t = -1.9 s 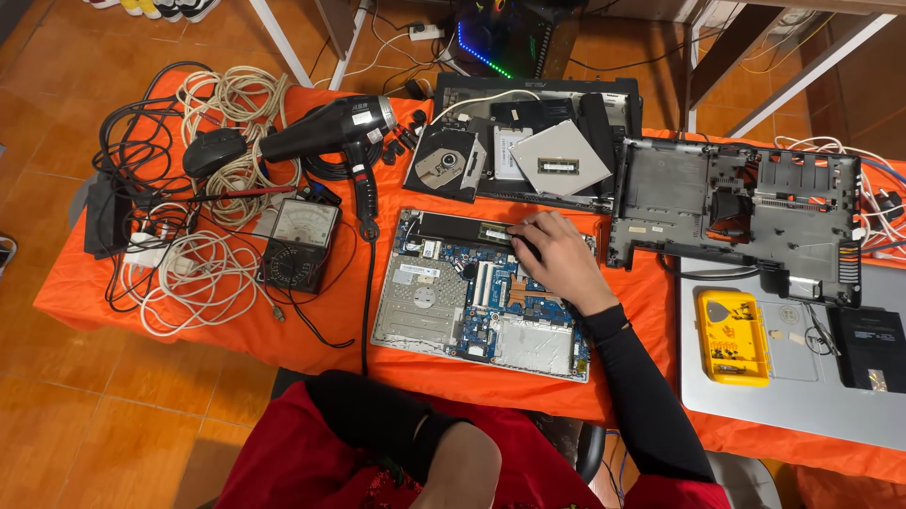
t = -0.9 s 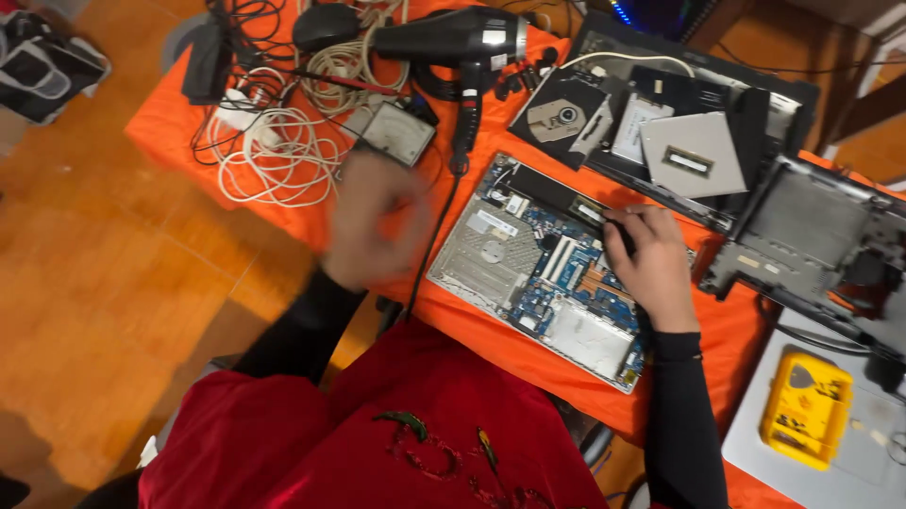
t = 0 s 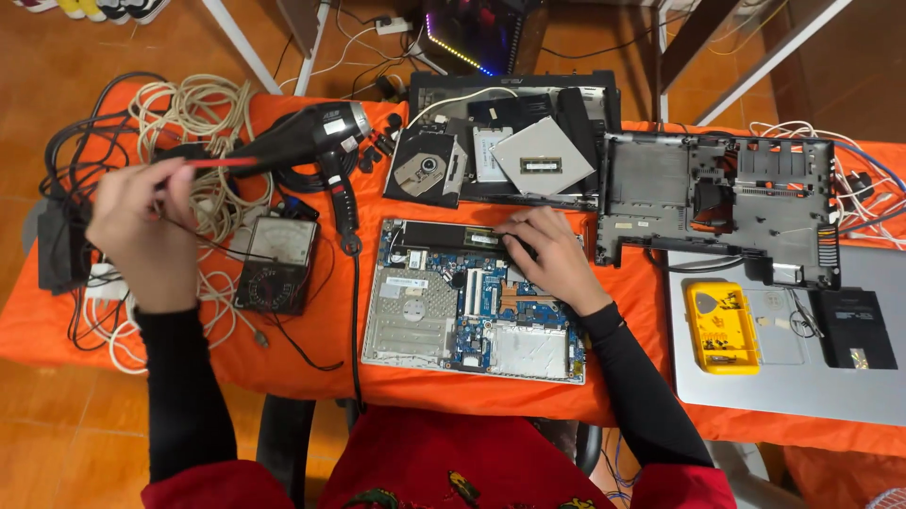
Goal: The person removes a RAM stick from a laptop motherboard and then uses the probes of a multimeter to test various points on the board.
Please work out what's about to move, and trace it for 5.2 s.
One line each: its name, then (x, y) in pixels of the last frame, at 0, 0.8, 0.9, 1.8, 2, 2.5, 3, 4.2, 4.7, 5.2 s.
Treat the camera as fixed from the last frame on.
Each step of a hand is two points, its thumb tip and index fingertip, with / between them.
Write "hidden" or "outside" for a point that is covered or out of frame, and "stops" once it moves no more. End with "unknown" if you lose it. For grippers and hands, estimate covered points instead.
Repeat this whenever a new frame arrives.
red multimeter probe: (215, 163) (503, 248) (502, 246) (532, 232) (532, 233) (533, 232) (531, 233) (523, 235) (531, 238) (521, 246)
left hand: (193, 181)/(187, 173) (480, 270)/(496, 250) (483, 271)/(494, 246) (452, 209)/(461, 203) (453, 211)/(462, 208) (461, 218)/(466, 213) (462, 214)/(466, 211) (461, 220)/(465, 212) (463, 227)/(464, 221) (457, 217)/(460, 213)
right hand: (507, 244)/(502, 230) (502, 247)/(500, 219) (504, 249)/(501, 224) (517, 232)/(517, 218) (516, 232)/(516, 218) (517, 234)/(514, 219) (518, 235)/(514, 217) (515, 237)/(508, 222) (515, 240)/(511, 231) (507, 252)/(498, 242)

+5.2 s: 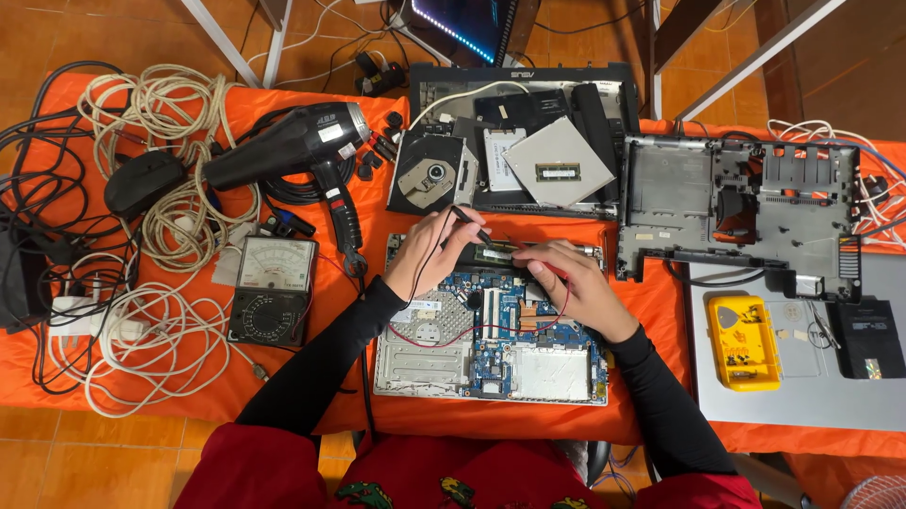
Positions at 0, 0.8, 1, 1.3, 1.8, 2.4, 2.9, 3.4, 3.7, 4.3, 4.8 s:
right hand: (530, 267)/(519, 255) (537, 261)/(533, 246) (536, 260)/(535, 246) (540, 259)/(537, 242) (542, 260)/(535, 256) stops

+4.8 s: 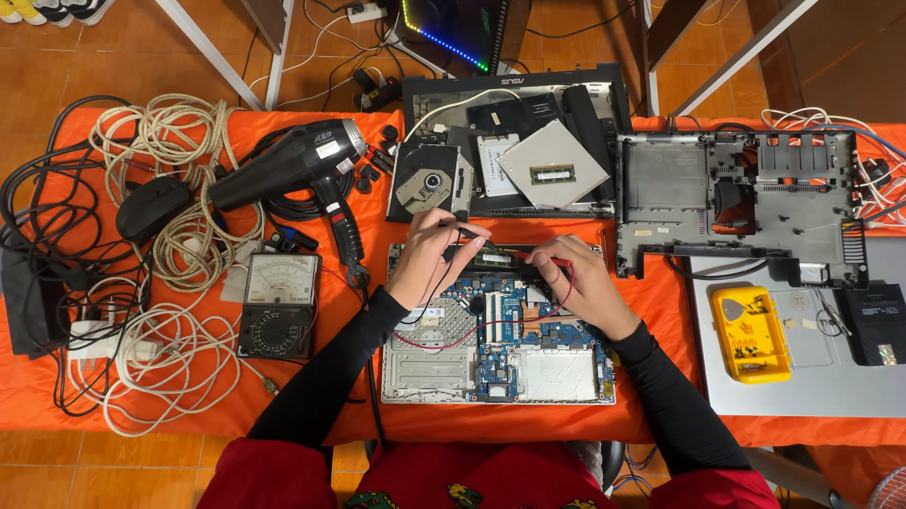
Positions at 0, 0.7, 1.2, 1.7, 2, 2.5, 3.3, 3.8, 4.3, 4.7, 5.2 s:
red multimeter probe: (553, 260) (552, 259) (549, 260) (552, 263) (553, 263) (548, 265) (551, 272) (547, 277) stops
black multimeter probe: (471, 235) (470, 234) (469, 233) (470, 236) (470, 237) (470, 240) (469, 248) (470, 253) stops
left hand: (480, 243)/(484, 231) (480, 243)/(482, 230) (481, 243)/(483, 230) (481, 245)/(484, 231) (482, 246)/(484, 232) (481, 247)/(485, 234) (478, 256)/(481, 245) (483, 261)/(484, 250) (483, 267)/(476, 262) (485, 268)/(479, 261) (483, 266)/(486, 254)
right hand: (537, 262)/(535, 261) (536, 261)/(534, 260) (538, 262)/(534, 261) (537, 264)/(535, 263) (537, 264)/(535, 263) (536, 266)/(535, 266) (538, 275)/(537, 277) stops

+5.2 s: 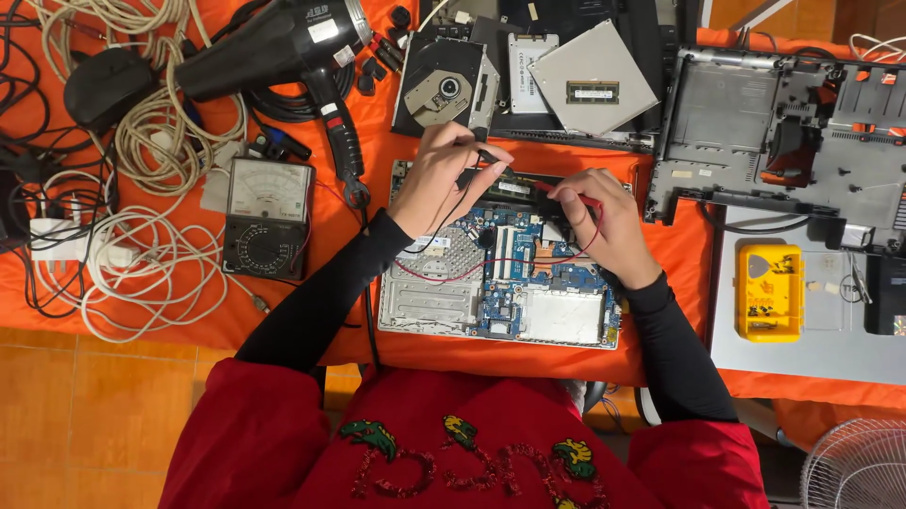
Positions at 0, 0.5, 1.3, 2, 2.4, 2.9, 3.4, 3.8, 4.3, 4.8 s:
black multimeter probe: (490, 158) (489, 159) (487, 160) (480, 152) (493, 161) (490, 158) (485, 157) (483, 153) (482, 156) (471, 149)
left hand: (500, 169)/(506, 155) (498, 172)/(503, 157) (499, 173)/(504, 156) (491, 168)/(494, 151) (505, 176)/(509, 161) (503, 174)/(509, 158) (498, 173)/(502, 157) (496, 169)/(499, 153) (492, 168)/(493, 153) (483, 164)/(481, 150)

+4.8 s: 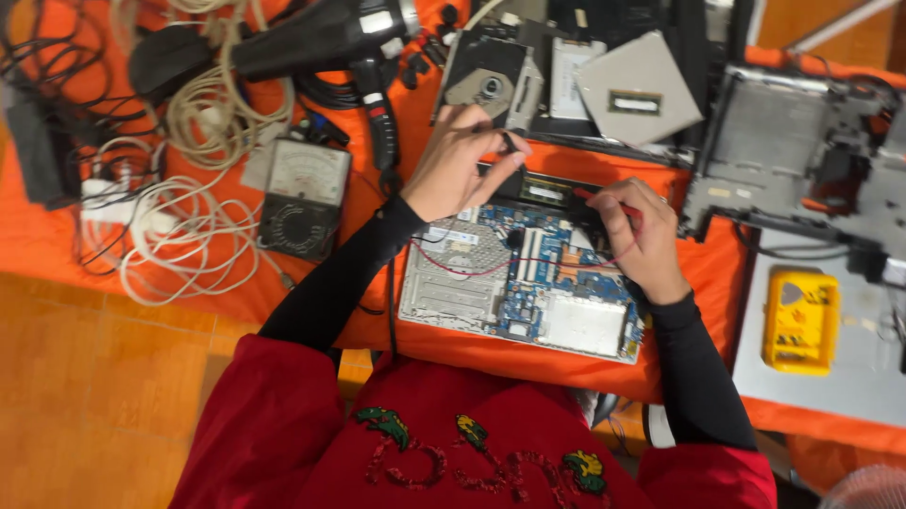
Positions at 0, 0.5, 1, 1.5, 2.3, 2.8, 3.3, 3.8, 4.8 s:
red multimeter probe: (609, 204) (609, 203) (604, 205) (601, 204) (598, 205) (594, 204) (597, 204) (596, 208) (590, 207)
black multimeter probe: (510, 144) (513, 144) (514, 148) (526, 156) (529, 158) (527, 158) stops
left hand: (520, 160)/(520, 146) (525, 161)/(525, 148) (525, 163)/(525, 149) (538, 168)/(543, 155) (539, 170)/(545, 158) (538, 172)/(545, 160) (539, 172)/(547, 160) (535, 172)/(541, 160) (532, 174)/(539, 164)

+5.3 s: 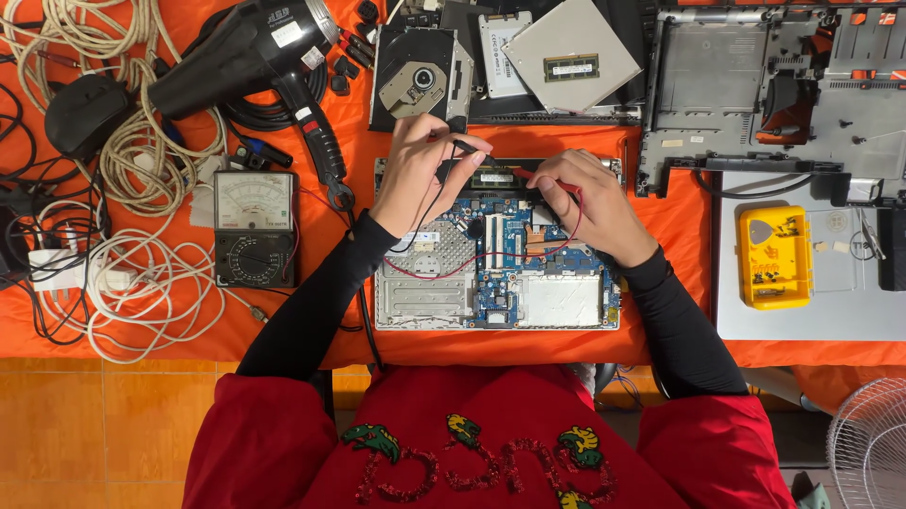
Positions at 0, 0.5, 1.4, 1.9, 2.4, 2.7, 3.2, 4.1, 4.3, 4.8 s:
red multimeter probe: (544, 180) (543, 181) (553, 177) (557, 177) (557, 176) (571, 154) (560, 170) (568, 152) (560, 141) (551, 131)
black multimeter probe: (467, 147) (467, 150) (468, 148) (467, 150) (465, 150) (476, 139) (472, 125) (490, 152) (467, 134) (470, 141)
green RAM stick with white label: (494, 178) (494, 178) (494, 178) (494, 178) (494, 178) (494, 178) (506, 168) (519, 179) (503, 149) (510, 150)
left hand: (480, 155)/(484, 144) (479, 157)/(484, 146) (478, 159)/(483, 148) (478, 159)/(482, 150) (478, 160)/(482, 149) (488, 150)/(486, 141) (492, 141)/(494, 127) (506, 183)/(506, 176) (495, 162)/(495, 148) (493, 158)/(490, 143)
right hand: (539, 183)/(538, 185) (539, 185)/(538, 186) (548, 176)/(546, 183) (549, 176)/(551, 182) (552, 179)/(554, 185) (551, 167)/(546, 160) (531, 177)/(542, 158) (538, 187)/(548, 179) (525, 183)/(549, 137) (524, 175)/(542, 142)

